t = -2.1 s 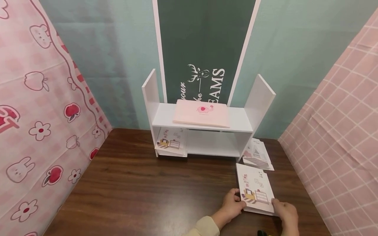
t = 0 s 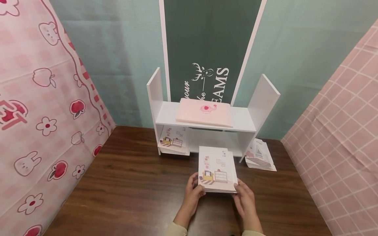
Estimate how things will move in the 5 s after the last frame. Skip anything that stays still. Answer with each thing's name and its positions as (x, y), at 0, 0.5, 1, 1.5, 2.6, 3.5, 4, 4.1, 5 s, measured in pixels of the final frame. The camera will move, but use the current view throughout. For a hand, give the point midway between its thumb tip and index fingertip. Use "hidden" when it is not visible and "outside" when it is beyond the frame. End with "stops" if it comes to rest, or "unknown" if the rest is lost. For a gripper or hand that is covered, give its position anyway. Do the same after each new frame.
stack of notebooks with yellow furniture illustration: (217, 169) (209, 162) (206, 155) (205, 147) (201, 140) stops
left hand: (205, 183) (195, 176) (194, 168) (193, 158) (192, 148) (191, 152) (192, 158) (193, 159) (202, 173)
right hand: (239, 183) (232, 180) (228, 173) (226, 166) (220, 155) (218, 159) (218, 166) (218, 168) (232, 179)

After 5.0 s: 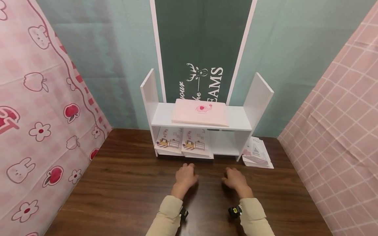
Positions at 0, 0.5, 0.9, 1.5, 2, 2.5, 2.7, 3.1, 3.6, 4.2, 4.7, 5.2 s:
stack of notebooks with pink and grey illustration: (257, 152) (257, 152) (257, 152) (257, 152) (255, 152) (255, 152) (254, 152) (255, 152) (255, 152) (255, 153) (255, 157) (255, 160)
left hand: (199, 173) (217, 175) (229, 176) (239, 173) (247, 174) (250, 170) (250, 169) (253, 171) (252, 169) (253, 169) (252, 173) (252, 175)
right hand: (229, 178) (244, 175) (252, 171) (264, 167) (272, 167) (269, 165) (269, 166) (271, 166) (271, 165) (272, 166) (275, 171) (279, 175)

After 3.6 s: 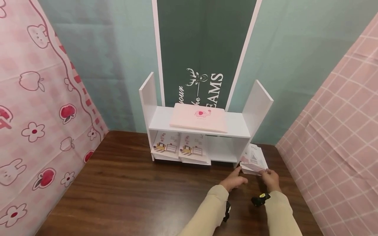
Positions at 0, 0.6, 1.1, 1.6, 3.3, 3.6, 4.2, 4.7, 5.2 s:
stack of notebooks with pink and grey illustration: (253, 159) (253, 160) (254, 164) (253, 167) (258, 174) (260, 178) (262, 182) (253, 180) (240, 179)
left hand: (250, 176) (251, 176) (250, 180) (249, 182) (251, 187) (252, 190) (251, 194) (240, 193) (229, 192)
right hand: (269, 173) (270, 174) (273, 179) (277, 182) unknown

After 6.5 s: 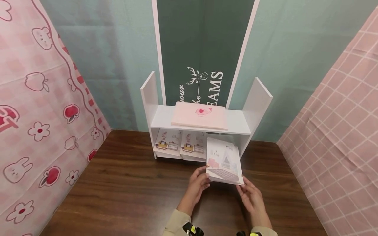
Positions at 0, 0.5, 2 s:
stack of notebooks with pink and grey illustration: (224, 161) (224, 152) hidden
left hand: (213, 173) (213, 162) unknown
right hand: (248, 183) (247, 171) unknown

